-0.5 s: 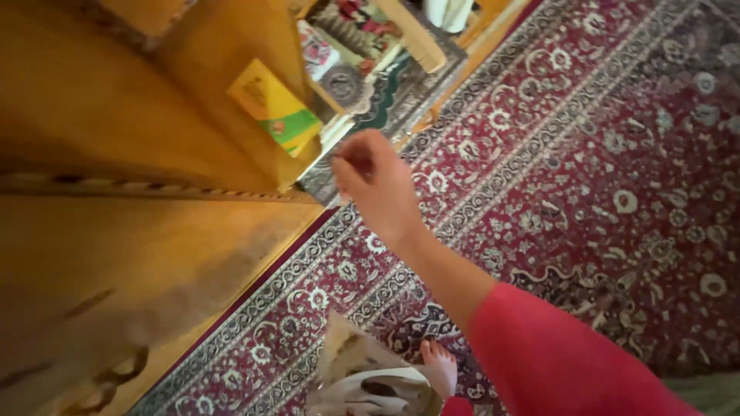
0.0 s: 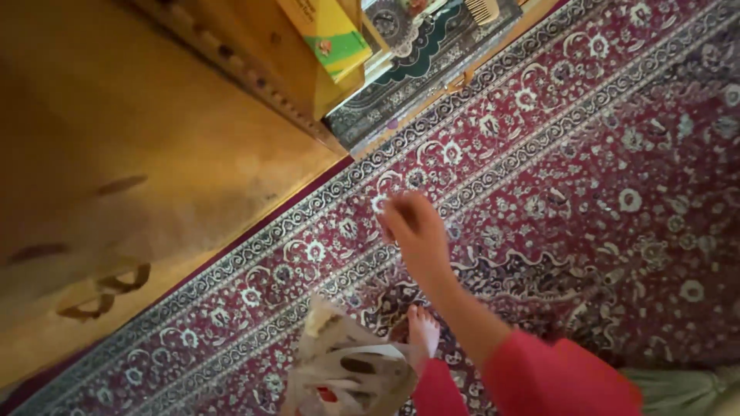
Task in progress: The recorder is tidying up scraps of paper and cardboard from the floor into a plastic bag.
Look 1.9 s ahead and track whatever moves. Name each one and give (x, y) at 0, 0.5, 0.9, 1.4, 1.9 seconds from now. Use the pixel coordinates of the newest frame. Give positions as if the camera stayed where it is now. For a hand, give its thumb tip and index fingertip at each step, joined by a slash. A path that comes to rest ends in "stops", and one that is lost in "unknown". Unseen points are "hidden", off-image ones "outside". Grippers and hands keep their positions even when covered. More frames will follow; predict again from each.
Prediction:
clear plastic bag with paper scraps: hidden (336, 415) outside outside outside
right hand: (387, 210)/(389, 212) outside outside outside outside

